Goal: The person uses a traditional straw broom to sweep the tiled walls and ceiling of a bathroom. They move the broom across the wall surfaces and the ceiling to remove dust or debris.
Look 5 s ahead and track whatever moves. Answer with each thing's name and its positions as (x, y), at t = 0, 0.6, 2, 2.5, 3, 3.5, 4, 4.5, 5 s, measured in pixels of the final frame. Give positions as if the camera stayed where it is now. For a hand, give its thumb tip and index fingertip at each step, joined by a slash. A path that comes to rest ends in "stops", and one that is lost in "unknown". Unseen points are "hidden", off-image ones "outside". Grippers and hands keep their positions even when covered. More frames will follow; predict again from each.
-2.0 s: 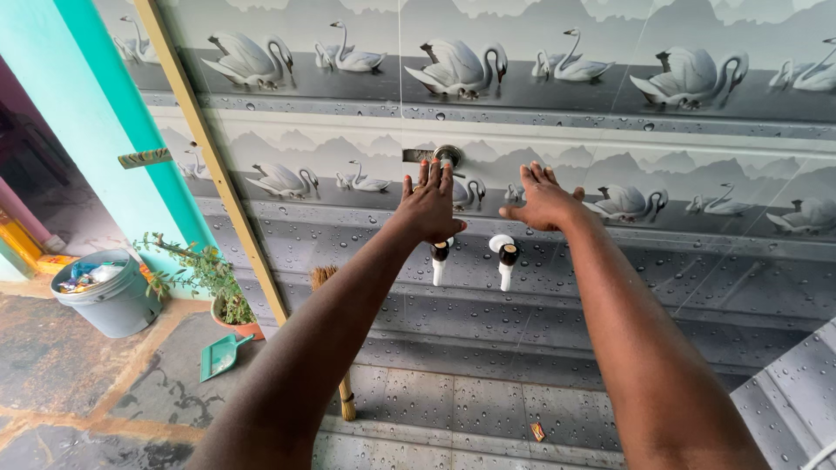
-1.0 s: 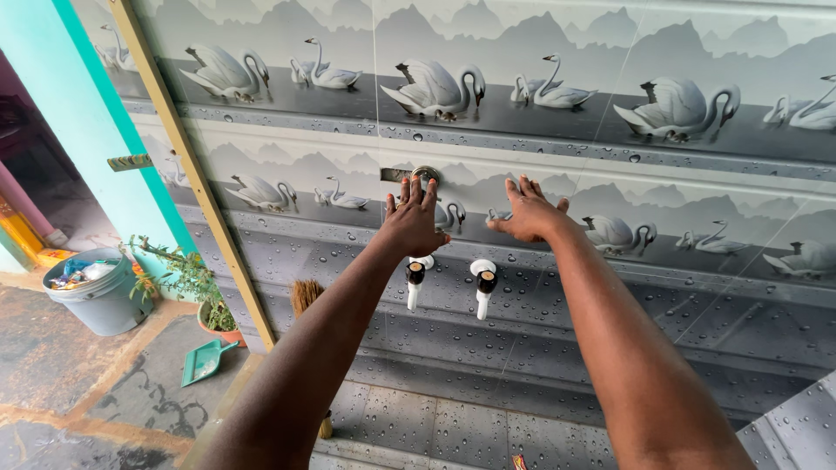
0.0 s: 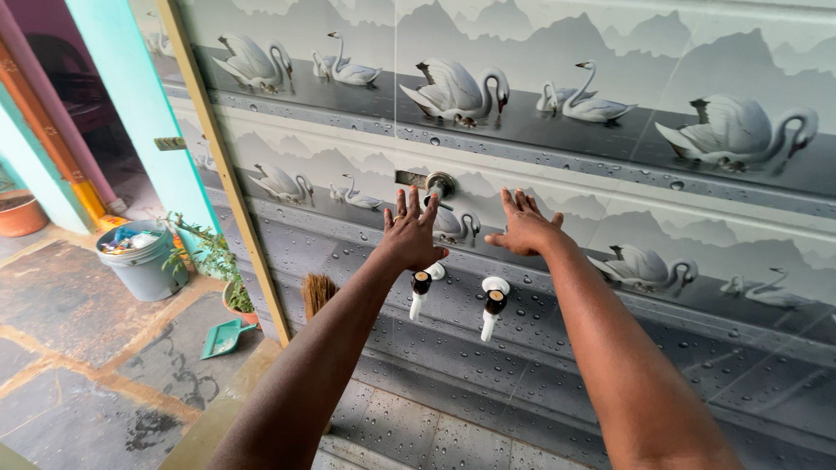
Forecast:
straw broom: (317, 300) (317, 300) (317, 300) (277, 331) (232, 298) (216, 245) (227, 142) (537, 66) (618, 56)
left hand: (445, 255)/(433, 195) (415, 283)/(392, 213) (291, 337)/(265, 308) (280, 361)/(247, 336) (281, 355)/(230, 328) (253, 239)/(247, 237) (234, 96)/(242, 91) (289, 166)/(310, 163) (360, 177)/(413, 163)
right hand: (486, 239)/(506, 188) (442, 263)/(457, 207) (308, 339)/(316, 310) (298, 336)/(304, 330) (261, 288)/(269, 290) (277, 155)/(322, 130) (312, 254)/(320, 230) (431, 137)/(441, 140) (483, 109)/(488, 114)

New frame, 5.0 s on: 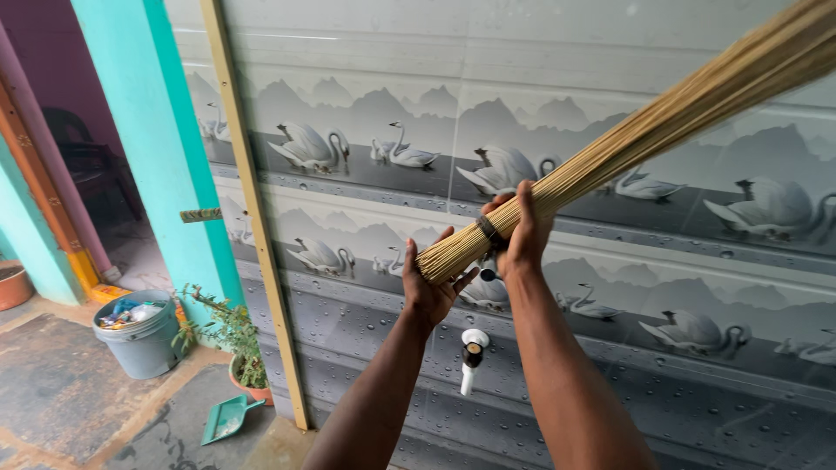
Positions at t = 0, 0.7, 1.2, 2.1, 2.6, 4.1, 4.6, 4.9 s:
straw broom: (627, 146) (676, 62) outside outside outside (293, 30) (332, 35) outside
left hand: (405, 242)/(449, 229) (472, 215)/(451, 202) (487, 36)/(453, 6) (392, 7)/outside outside outside (294, 16)/outside (299, 36)/outside
right hand: (520, 184)/(519, 188) (592, 175)/(662, 146) (603, 67)/(662, 5) (481, 84)/(495, 2) (422, 32)/outside (369, 38)/(320, 3) (403, 49)/(369, 6) (416, 33)/outside

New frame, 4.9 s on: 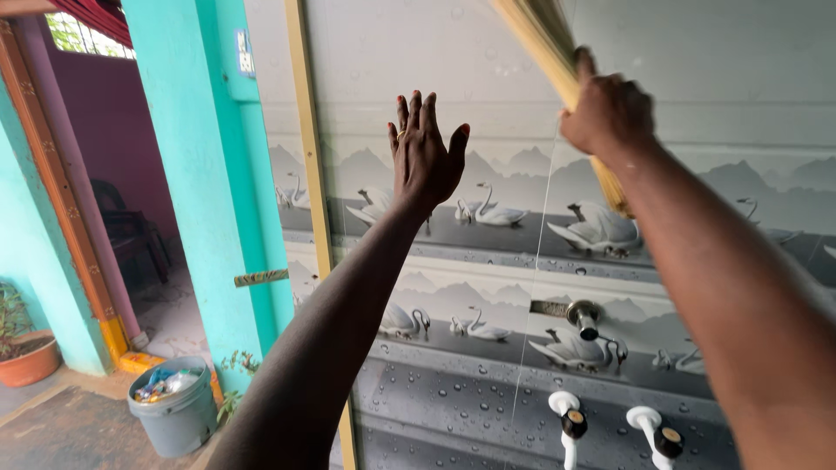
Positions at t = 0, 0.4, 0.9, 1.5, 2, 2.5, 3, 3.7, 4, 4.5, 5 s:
straw broom: (549, 52) (503, 346) (537, 189) (499, 246) (434, 346) (380, 93) (362, 355) (440, 413) (389, 311) outside (370, 320)
left hand: (464, 128)/(428, 94) (454, 225)/(423, 196) (476, 259)/(443, 227) (501, 307)/(466, 277) (437, 301)/(401, 270) (348, 180)/(307, 148) (299, 239)/(265, 218) (350, 293)/(317, 276) (370, 327)/(329, 309) (345, 414)/(301, 398) (334, 423)/(295, 411)
right hand: (566, 120)/(583, 51) (550, 351)/(519, 328) (561, 249)/(572, 214) (571, 310)/(568, 277) (477, 331)/(456, 318) (397, 163)/(380, 124) (394, 339)/(377, 330) (465, 393)/(452, 384) (448, 318)/(433, 298) (458, 469)/(456, 458) (418, 372)/(416, 342)

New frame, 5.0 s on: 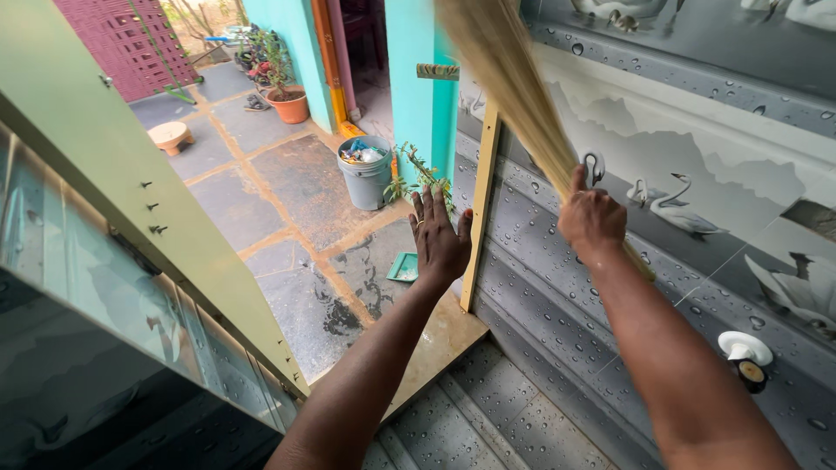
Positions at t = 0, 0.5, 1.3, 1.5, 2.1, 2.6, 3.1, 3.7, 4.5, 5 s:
straw broom: (538, 128) (549, 304) (588, 355) (597, 261) (689, 405) outside (763, 367) (638, 443) (575, 437) (572, 234)
left hand: (467, 211)/(436, 189) (461, 220)/(436, 197) (513, 217)/(490, 188) (538, 210)/(513, 174) (652, 279)/(617, 235) (798, 328)/(745, 266) (790, 369)/(738, 298) (628, 353)/(589, 300) (499, 311)/(475, 277) (509, 308)/(485, 276)
right hand: (572, 202)/(585, 169) (576, 311)/(569, 291) (625, 355)/(623, 330) (667, 313)/(663, 273) (741, 437)/(747, 407) outside outside (676, 465)/(686, 457) (598, 459)/(603, 448) (569, 312)/(599, 292)

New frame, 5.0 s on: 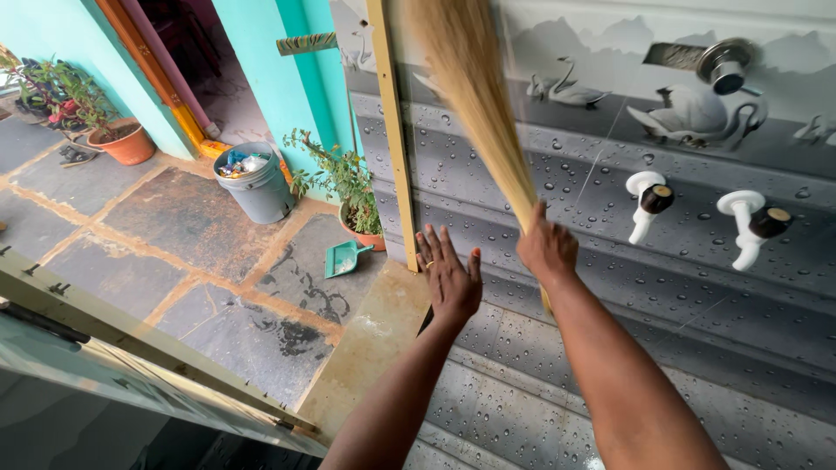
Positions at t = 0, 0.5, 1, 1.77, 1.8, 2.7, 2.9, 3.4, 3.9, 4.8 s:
straw broom: (503, 157) (514, 302) (613, 349) (679, 371) (686, 388) (772, 327) (789, 378) outside outside outside
left hand: (475, 249)/(440, 226) (481, 271)/(446, 246) (558, 281)/(521, 250) (639, 308)/(599, 272) (642, 311)/(602, 275) (781, 338)/(723, 298) (818, 337)/(758, 294) outside outside outside
right hand: (526, 233)/(545, 203) (558, 349)/(561, 313) (635, 385)/(645, 375) (704, 396)/(709, 388) (714, 417)/(718, 413) outside/(834, 346) outside/(825, 356) outside outside outside

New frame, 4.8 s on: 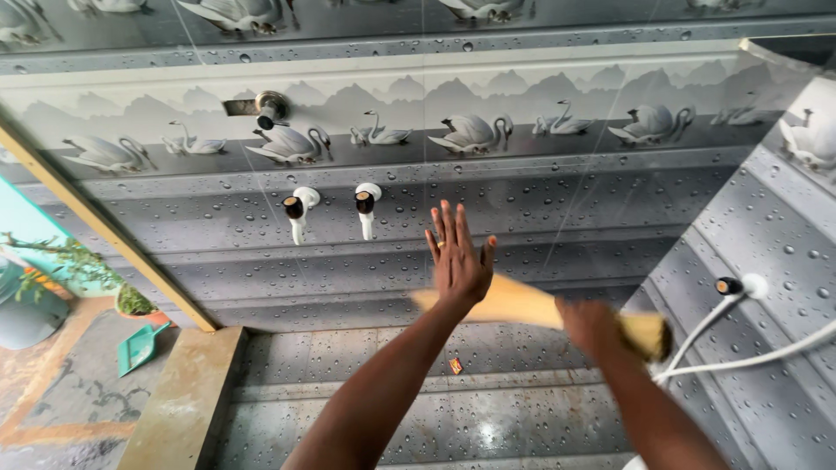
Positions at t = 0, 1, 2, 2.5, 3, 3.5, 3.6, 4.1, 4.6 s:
straw broom: (536, 308) (608, 275) (652, 283) outside (557, 305) (649, 41) (543, 83) (568, 104) (493, 189)
left hand: (492, 236)/(457, 203) (511, 228)/(479, 191) (575, 234)/(546, 205) (641, 197)/(607, 161) (552, 207)/(518, 174) (528, 165)/(486, 130) (519, 171)/(480, 136) (440, 176)/(398, 150) (437, 202)/(401, 175)
right hand: (564, 308)/(564, 297) (662, 304)/(668, 272) (690, 290)/(687, 249) (798, 80)/outside (584, 300)/(587, 298) (620, 97)/(643, 83) (559, 163)/(575, 132) (616, 195)/(638, 155) (537, 242)/(534, 218)

